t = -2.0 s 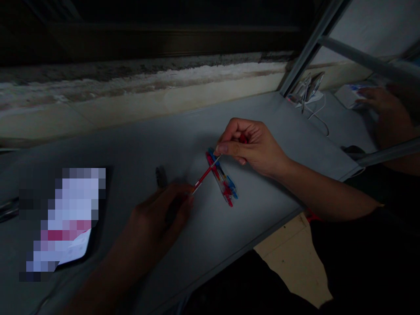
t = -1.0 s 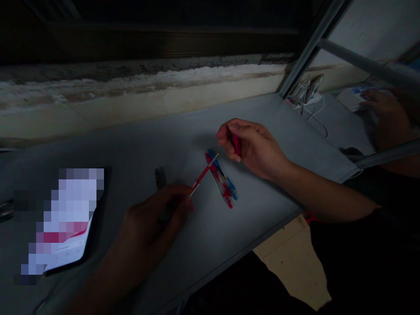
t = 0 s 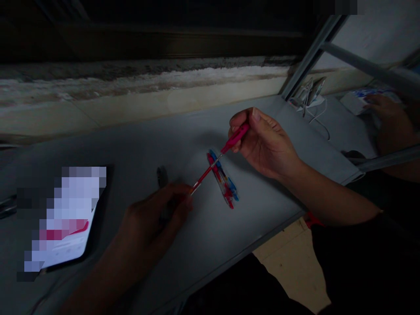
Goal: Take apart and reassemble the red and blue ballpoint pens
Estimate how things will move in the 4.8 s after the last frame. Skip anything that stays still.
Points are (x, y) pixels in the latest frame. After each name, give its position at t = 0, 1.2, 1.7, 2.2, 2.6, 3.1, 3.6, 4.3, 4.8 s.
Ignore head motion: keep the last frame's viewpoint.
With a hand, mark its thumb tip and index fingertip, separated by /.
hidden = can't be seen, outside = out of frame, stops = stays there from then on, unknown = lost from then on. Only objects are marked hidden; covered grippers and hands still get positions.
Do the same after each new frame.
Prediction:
red ballpoint pen: (199, 183) (197, 185) (196, 184) (197, 184) (197, 183) (198, 183) (195, 183) (216, 200) (215, 193)
left hand: (187, 202)/(192, 196) (186, 202)/(191, 196) (188, 201)/(190, 196) (189, 197)/(192, 201) (186, 195)/(192, 188) (184, 193)/(190, 186) (180, 190)/(186, 186) (225, 249)/(230, 228) (220, 236)/(228, 228)
right hand: (249, 108)/(232, 126) (241, 116)/(228, 132) (233, 128)/(220, 140) (215, 175)/(208, 164) (215, 187)/(202, 154) (215, 166)/(229, 177) (213, 186)/(217, 182) (204, 177)/(225, 185) (203, 173)/(225, 179)

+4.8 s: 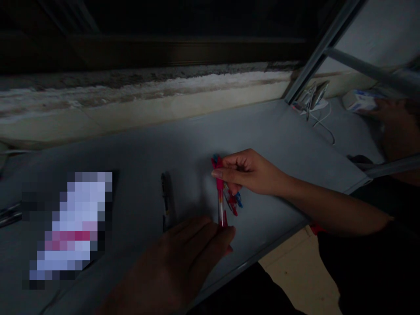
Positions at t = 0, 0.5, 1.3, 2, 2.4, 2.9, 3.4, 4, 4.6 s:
red ballpoint pen: (220, 201) (220, 209) (197, 224) (223, 223) (223, 215) (216, 200) (214, 199) (221, 191) (227, 195)
left hand: (226, 246)/(233, 237) (230, 250)/(231, 228) outside/(239, 280) outside/(257, 301) (261, 296)/(261, 276) (249, 277)/(254, 253) (245, 265)/(255, 246) (237, 257)/(253, 247) (241, 258)/(253, 247)
right hand: (208, 181)/(229, 186) (210, 198)/(225, 204) (208, 207)/(225, 228) (222, 146)/(226, 163) (237, 120)/(232, 139) (222, 140)/(230, 150) (222, 138)/(227, 149) (224, 141)/(228, 155) (225, 138)/(226, 155)

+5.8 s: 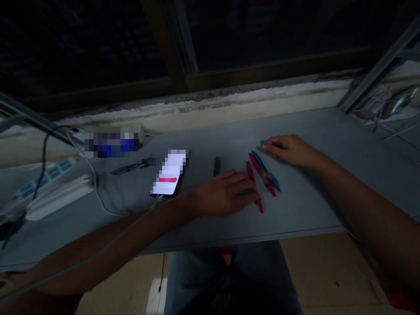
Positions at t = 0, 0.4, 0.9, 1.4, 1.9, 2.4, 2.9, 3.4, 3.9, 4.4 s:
black and grey ballpoint pen: (217, 169) (213, 166) (223, 163) (233, 163) (226, 166) (224, 165) (224, 162) (227, 161) (226, 159) (231, 156)
left hand: (247, 200)/(257, 198) (221, 180)/(227, 169) (230, 176)/(226, 169) (234, 178)/(233, 176) (231, 178)/(228, 198) (228, 174)/(227, 189) (228, 172)/(227, 178) stops
right hand: (261, 148)/(273, 155) (258, 148)/(264, 155) (220, 153)/(242, 172) (228, 148)/(254, 171) (233, 172)/(244, 170) (238, 162)/(241, 161) (243, 153)/(246, 147) (247, 138)/(250, 127) (247, 138)/(251, 129) (248, 130)/(255, 125)

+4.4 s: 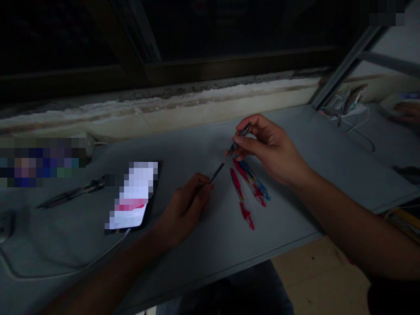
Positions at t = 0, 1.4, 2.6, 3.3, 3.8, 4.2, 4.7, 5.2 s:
red ballpoint pen: (242, 199) (242, 199) (242, 199) (242, 199) (242, 199) (242, 199) (243, 197) (239, 190)
red ballpoint pen: (250, 184) (250, 184) (250, 184) (250, 184) (250, 184) (250, 184) (250, 184) (261, 197)
black and grey ballpoint pen: (214, 176) (217, 176) (231, 201) (231, 205) (232, 203) (223, 188) (228, 192) (228, 193)
left hand: (209, 185)/(210, 194) (212, 186)/(212, 193) (239, 245)/(242, 224) (244, 253)/(236, 234) (241, 248)/(239, 234) (229, 223)/(230, 221) (231, 228)/(236, 217) (236, 229)/(238, 217)
right hand: (232, 139)/(239, 131) (230, 162)/(230, 159) (223, 164)/(245, 177) (218, 177)/(240, 182) (217, 175)/(241, 180) (234, 199)/(249, 199) (237, 191)/(238, 193) (233, 183)/(236, 181)

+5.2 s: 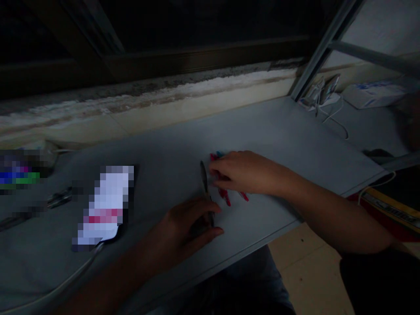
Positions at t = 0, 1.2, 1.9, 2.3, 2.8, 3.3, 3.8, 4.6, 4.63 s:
red ballpoint pen: (221, 188) (199, 180) (195, 176) (194, 175) (196, 192) stops
red ballpoint pen: (241, 193) (205, 183) (199, 178) (201, 176) (198, 191) stops
blue ballpoint pen: (220, 155) (210, 178) (210, 172) (211, 174) (210, 176) (209, 176) (201, 183) (194, 174) (194, 174)
black and grey ballpoint pen: (207, 192) (193, 179) (186, 175) (187, 174) (185, 185) stops
left hand: (218, 228)/(220, 216) (210, 212)/(214, 204) (208, 212)/(211, 197) (207, 215)/(210, 199) (203, 204)/(203, 192) (194, 197)/(196, 212) (190, 191)/(192, 218) (187, 182)/(190, 198) (187, 182)/(190, 199)
right hand: (215, 181)/(218, 179) (204, 180)/(215, 185) (206, 174)/(212, 174) (200, 178)/(211, 174) (194, 165)/(205, 176) (194, 163)/(225, 177) (207, 189)/(211, 173) (203, 161)/(211, 151) (204, 161)/(210, 149)

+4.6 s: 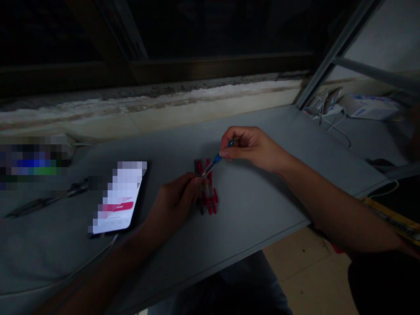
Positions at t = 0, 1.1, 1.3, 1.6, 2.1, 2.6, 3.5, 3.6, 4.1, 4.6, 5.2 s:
blue ballpoint pen: (208, 171) (207, 167) (206, 168) (206, 165) (209, 167) (208, 174) (223, 184) (222, 185) (220, 183) (220, 185) (221, 187)
left hand: (200, 178)/(200, 195) (202, 179)/(205, 185) (200, 180)/(203, 189) (199, 178)/(202, 180) (199, 177)/(200, 183) (201, 184)/(204, 181) (224, 221)/(234, 207) (226, 223)/(234, 208) (224, 218)/(230, 214) (226, 223)/(232, 219) (227, 224)/(232, 219)
right hand: (218, 158)/(223, 148) (225, 135)/(226, 126) (216, 153)/(217, 143) (218, 149)/(223, 152) (220, 146)/(233, 158) (223, 156)/(246, 164) (216, 160)/(232, 166) (215, 163)/(230, 168) (214, 175)/(226, 177) (214, 178)/(226, 180) (213, 178)/(220, 181)

